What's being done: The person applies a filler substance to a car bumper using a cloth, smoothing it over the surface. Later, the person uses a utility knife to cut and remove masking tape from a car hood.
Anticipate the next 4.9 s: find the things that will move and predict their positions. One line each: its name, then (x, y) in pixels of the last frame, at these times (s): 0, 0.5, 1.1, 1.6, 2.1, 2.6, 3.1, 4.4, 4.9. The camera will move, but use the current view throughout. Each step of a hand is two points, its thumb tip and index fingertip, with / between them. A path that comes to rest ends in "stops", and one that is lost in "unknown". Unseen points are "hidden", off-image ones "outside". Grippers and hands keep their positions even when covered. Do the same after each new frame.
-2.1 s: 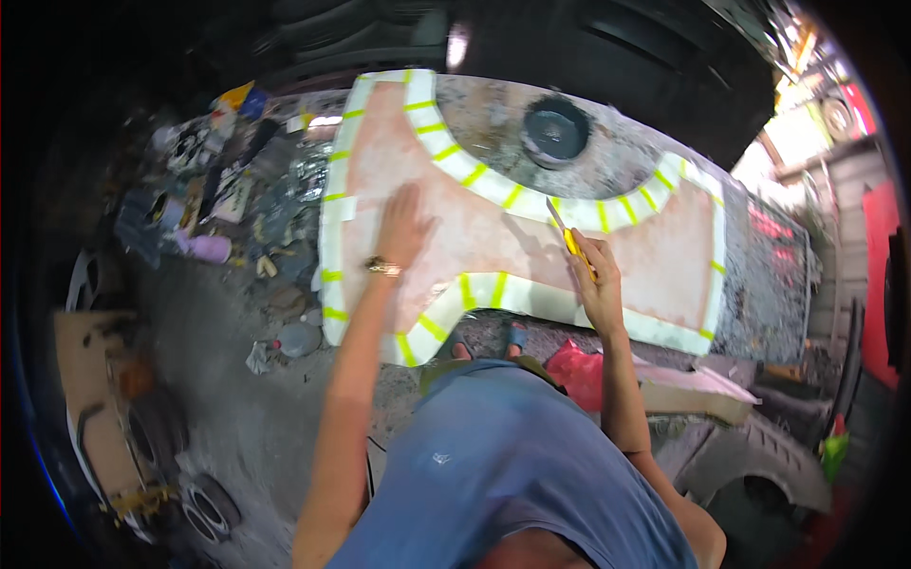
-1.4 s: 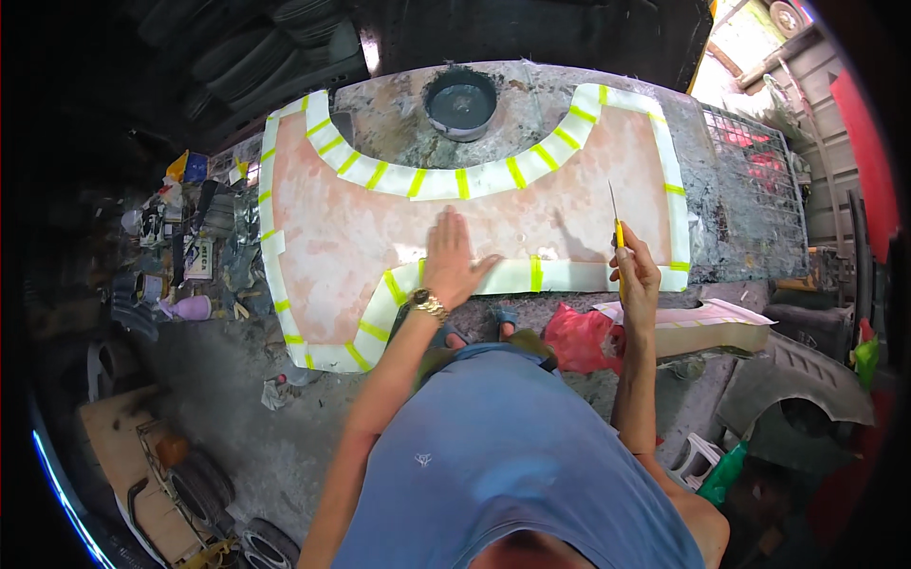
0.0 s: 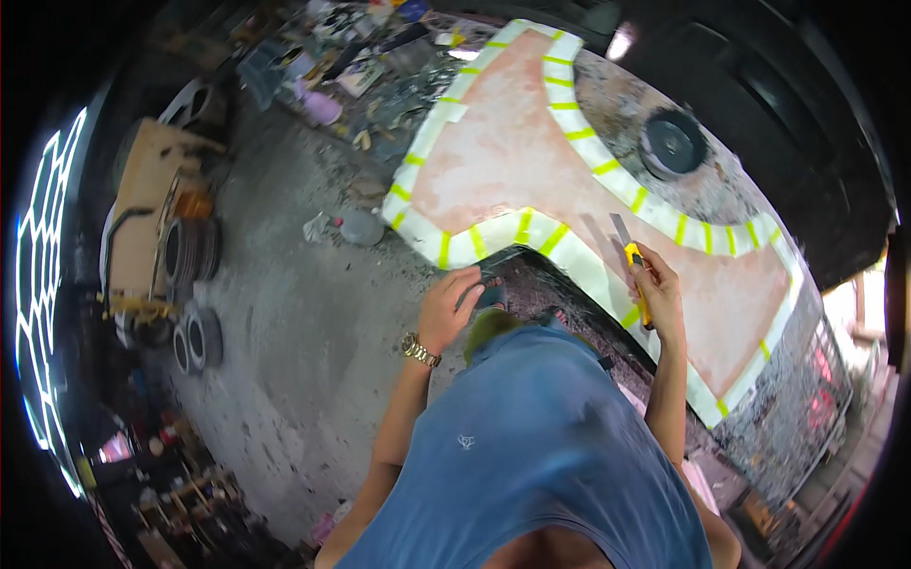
yellow utility knife: (635, 266) (528, 283) (492, 279) (481, 214) (468, 218) (457, 248) (455, 222) (489, 435) (470, 473)
left hand: (481, 290)/(477, 278) (415, 374)/(410, 378) (412, 283)/(416, 284) (402, 288)/(406, 291) (408, 274)/(413, 276) (404, 284)/(408, 284) (404, 282)/(408, 283) (447, 281)/(448, 282) (444, 317)/(442, 315)
right hand: (634, 269)/(632, 247) (522, 300)/(520, 269) (475, 289)/(484, 268) (480, 218)/(485, 186) (470, 225)/(473, 192) (466, 251)/(447, 213) (461, 227)/(449, 194) (484, 428)/(480, 430) (465, 465)/(462, 467)

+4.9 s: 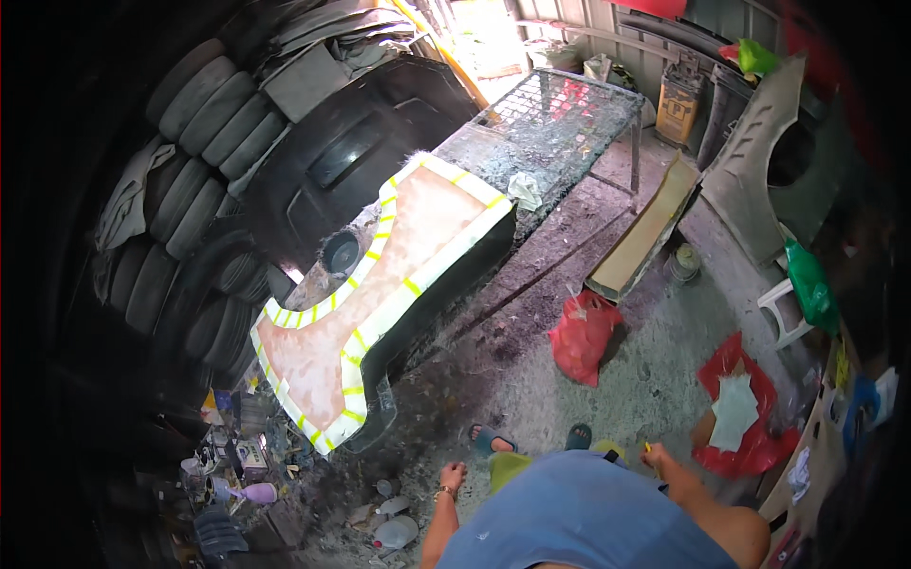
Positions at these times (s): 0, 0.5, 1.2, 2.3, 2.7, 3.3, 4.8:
yellow utility knife: (648, 448) (631, 394) (483, 192) (477, 197) (486, 188) (487, 197) (600, 301)
left hand: (463, 461)/(465, 464) (449, 268)/(436, 250) (460, 247)/(444, 232) unknown
right hand: (638, 455)/(640, 458) (624, 387)/(625, 384) (493, 200)/(483, 188) (488, 203)/(477, 193) (493, 196)/(481, 185) (496, 202)/(490, 192) (592, 291)/(585, 288)

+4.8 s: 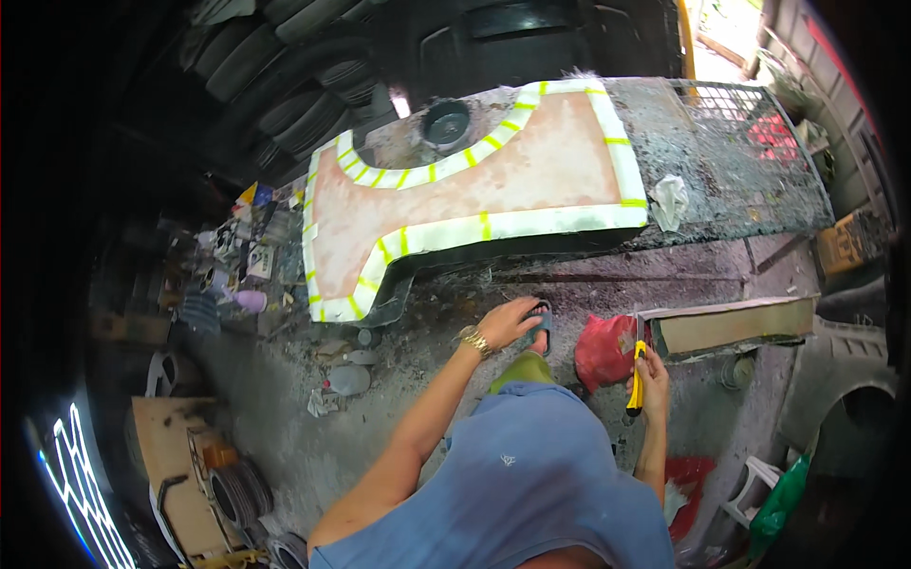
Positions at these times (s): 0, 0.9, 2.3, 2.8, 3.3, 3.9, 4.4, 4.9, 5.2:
yellow utility knife: (638, 373) (467, 316) (418, 209) (415, 214) (438, 203) (445, 195) stops
white masking tape border with green tabs: (396, 243) (396, 243) (396, 243) (398, 254) (403, 256) (398, 254) (391, 259) (388, 266) (386, 266)
left hand: (539, 321)/(536, 302) (419, 377)/(425, 381) (362, 268)/(357, 260) (387, 250)/(388, 241) (394, 253)/(391, 250) (389, 265)/(387, 261) (382, 266)/(380, 253) (383, 269)/(380, 268) (383, 270)/(379, 270)
right hand: (640, 360)/(639, 347) (465, 322)/(465, 313) (415, 219)/(409, 215) (417, 223)/(406, 220) (435, 209)/(431, 204) (444, 200)/(434, 190) (400, 250)/(394, 242) (395, 254)/(395, 251) (395, 257)/(397, 254)

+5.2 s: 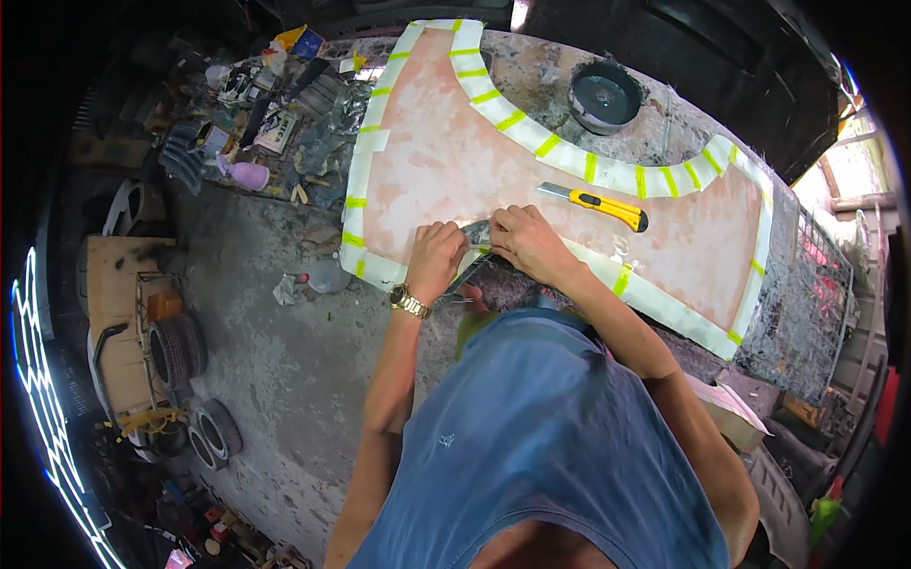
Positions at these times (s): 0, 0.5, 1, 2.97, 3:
white masking tape border with green tabs: (477, 250) (476, 244) (487, 242) (556, 262) (554, 263)
left hand: (467, 248)/(463, 246) (402, 272)/(394, 261) (466, 250)/(466, 231) (534, 261)/(537, 258) (534, 262)/(537, 259)
right hand: (496, 249)/(500, 245) (511, 236)/(509, 231) (516, 240)/(517, 233) (596, 263)/(592, 259) (596, 264)/(592, 259)

